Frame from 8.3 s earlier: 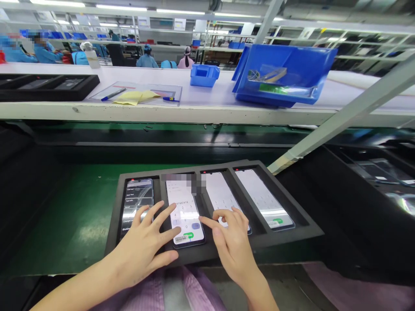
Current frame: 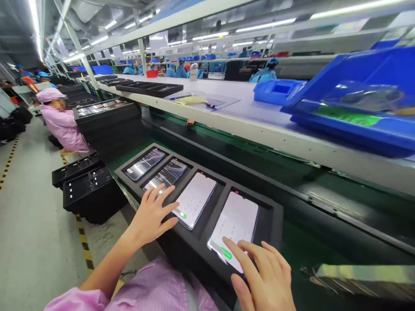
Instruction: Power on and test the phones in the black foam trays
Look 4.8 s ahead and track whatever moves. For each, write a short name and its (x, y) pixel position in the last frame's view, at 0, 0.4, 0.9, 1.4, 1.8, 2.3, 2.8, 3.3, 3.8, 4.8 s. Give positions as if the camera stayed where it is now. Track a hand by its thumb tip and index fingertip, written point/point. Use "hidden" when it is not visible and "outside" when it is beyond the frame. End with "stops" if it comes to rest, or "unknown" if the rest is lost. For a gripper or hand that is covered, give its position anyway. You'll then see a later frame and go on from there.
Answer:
left hand: (176, 216)/(179, 206) (171, 213)/(179, 201) (171, 208)/(179, 201) (174, 201)/(183, 193) (177, 207)/(184, 199) (175, 205)/(184, 197) (176, 206)/(181, 203) (202, 248)/(210, 229) (214, 261)/(225, 234) (215, 260)/(224, 229)
right hand: (235, 276)/(223, 245) (188, 230)/(192, 215) (186, 218)/(192, 212) (184, 207)/(188, 201) (197, 214)/(193, 207) (198, 212)/(191, 212) (200, 215)/(194, 213) (263, 268)/(246, 251) (259, 267)/(246, 255) (256, 266)/(243, 252)

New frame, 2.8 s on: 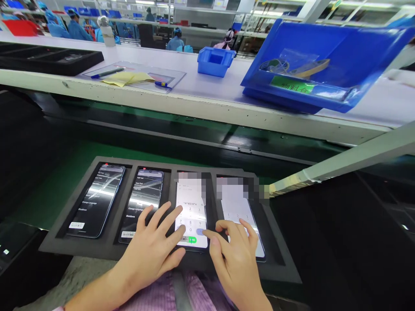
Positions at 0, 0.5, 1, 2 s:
left hand: (185, 247)/(184, 232) (241, 278)/(231, 245) (257, 282)/(245, 238) (256, 278)/(240, 231)
right hand: (216, 238)/(204, 235) (293, 255)/(266, 241) (285, 253)/(264, 243) (281, 252)/(260, 241)

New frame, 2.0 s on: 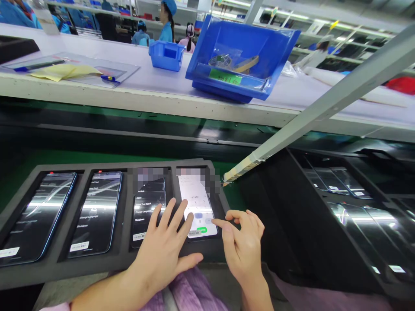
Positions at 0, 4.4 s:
left hand: (204, 255)/(193, 216) outside/(24, 220)
right hand: (225, 226)/(212, 220) (143, 224)/(140, 205)

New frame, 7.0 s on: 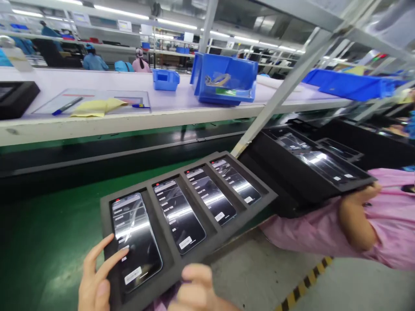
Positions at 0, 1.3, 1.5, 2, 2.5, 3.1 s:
left hand: (105, 277)/(126, 252) (104, 243)/(117, 219) (109, 241)/(121, 220) (101, 238)/(109, 216) (101, 237)/(109, 216) (115, 242)/(122, 218)

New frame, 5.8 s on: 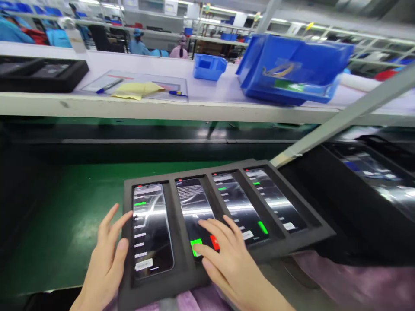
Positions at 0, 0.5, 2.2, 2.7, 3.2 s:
left hand: (124, 237)/(133, 216) (126, 232)/(140, 213) (132, 233)/(125, 208) unknown
right hand: (209, 258)/(197, 249) (208, 255)/(195, 246) (301, 202)/(279, 198) (312, 230)/(288, 223) (252, 249)/(228, 238)

